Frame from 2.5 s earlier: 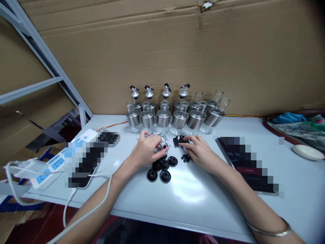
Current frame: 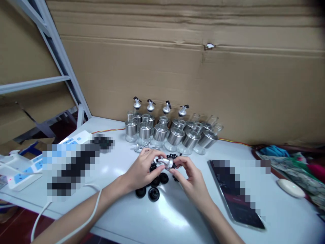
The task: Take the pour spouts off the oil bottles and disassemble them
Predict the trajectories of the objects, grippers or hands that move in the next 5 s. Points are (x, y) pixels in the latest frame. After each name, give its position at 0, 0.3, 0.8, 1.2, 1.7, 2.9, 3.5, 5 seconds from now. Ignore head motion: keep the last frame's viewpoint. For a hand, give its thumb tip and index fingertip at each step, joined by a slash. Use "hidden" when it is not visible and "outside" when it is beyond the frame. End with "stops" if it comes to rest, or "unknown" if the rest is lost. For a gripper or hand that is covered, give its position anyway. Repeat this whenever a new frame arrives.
silver pour spout body: (167, 163) (164, 163) (169, 170) (162, 167) (161, 166) (162, 167) (160, 162) (162, 178)
small black spout cap: hidden (163, 165) (172, 164) (178, 164) (177, 168) (177, 170) (175, 174) hidden
left hand: (163, 165)/(166, 159) (166, 167)/(164, 164) (167, 173)/(167, 173) (164, 168)/(163, 167) (164, 167)/(162, 166) (164, 168)/(162, 167) (164, 165)/(163, 162) (171, 190)/(166, 174)
right hand: (171, 168)/(173, 164) (174, 166)/(169, 163) (174, 170)/(176, 181) (180, 164)/(178, 165) (179, 169)/(177, 169) (182, 171)/(176, 171) (187, 173)/(175, 173) (166, 178)/(170, 184)

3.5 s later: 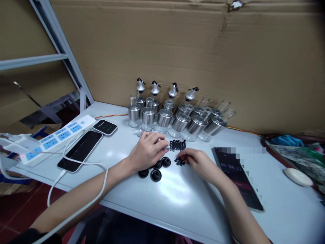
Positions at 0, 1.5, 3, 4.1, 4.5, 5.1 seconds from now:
silver pour spout body: (164, 146) (164, 161) (158, 166) (162, 153) stops
black ribbed stopper: hidden (171, 161) (163, 166) (169, 154) stops
left hand: (167, 149)/(166, 147) (173, 172)/(169, 158) (168, 161)/(158, 170) (170, 162)/(168, 150) stops
right hand: (189, 158)/(178, 158) (169, 161)/(173, 166) (170, 170)/(167, 177) (172, 160)/(170, 158) (175, 160)/(174, 155) (171, 157)/(169, 155)

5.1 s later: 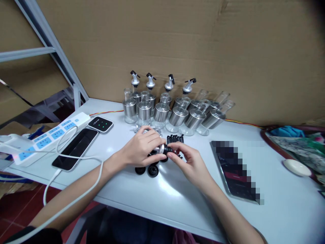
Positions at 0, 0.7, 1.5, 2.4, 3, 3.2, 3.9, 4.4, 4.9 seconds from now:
silver pour spout body: (160, 149) (160, 148) (151, 135) hidden hidden hidden hidden hidden hidden
black ribbed stopper: (167, 149) (168, 148) (174, 141) (163, 169) stops
left hand: (167, 156)/(165, 145) (167, 154)/(167, 143) (158, 141)/(155, 126) (155, 140)/(157, 129) (156, 142)/(158, 127) (158, 144)/(156, 123) (159, 144)/(160, 136) (158, 146)/(161, 136) (157, 139)/(160, 131)
right hand: (167, 153)/(165, 150) (173, 150)/(171, 141) (177, 145)/(177, 140) (169, 164)/(162, 151) (164, 162)/(159, 153) (164, 164)/(162, 153) (181, 141)/(177, 138) (166, 146)/(162, 140) (192, 81)/(197, 80)

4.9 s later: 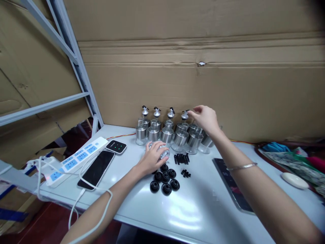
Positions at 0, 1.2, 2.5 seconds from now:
steel-sleeved glass oil bottle: (182, 127) (178, 158) (170, 153)
silver pour spout with black stopper: (185, 115) (191, 132) (187, 136)
black spout lever: (187, 111) (196, 122) hidden
left hand: (167, 158)/(169, 151) (180, 176)/(171, 144) (171, 168)/(175, 147)
right hand: (188, 112)/(192, 111) (184, 118)/(190, 123) (173, 140)/(178, 132)

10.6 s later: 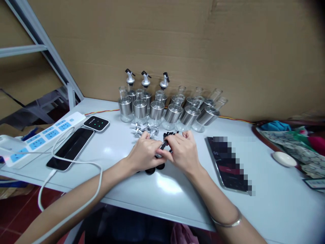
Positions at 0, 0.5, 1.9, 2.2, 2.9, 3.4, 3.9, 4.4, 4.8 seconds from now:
silver pour spout with black stopper: (161, 148) (159, 154) (160, 160) (161, 162) (154, 148) stops
black spout lever: (164, 144) hidden (167, 153) (169, 156) (185, 131) (183, 138) (179, 139) (178, 140) hidden
left hand: (164, 153)/(155, 156) (162, 154)/(154, 157) (167, 158)/(158, 162) (167, 158)/(161, 162) (162, 145)/(154, 148) stops
right hand: (157, 148)/(166, 147) (156, 147)/(168, 148) (161, 157)/(167, 152) (178, 151)/(173, 156) (188, 134)/(185, 133) (189, 138)/(181, 136) (186, 140)/(178, 138) (185, 140)/(175, 139) (177, 142)/(166, 139)

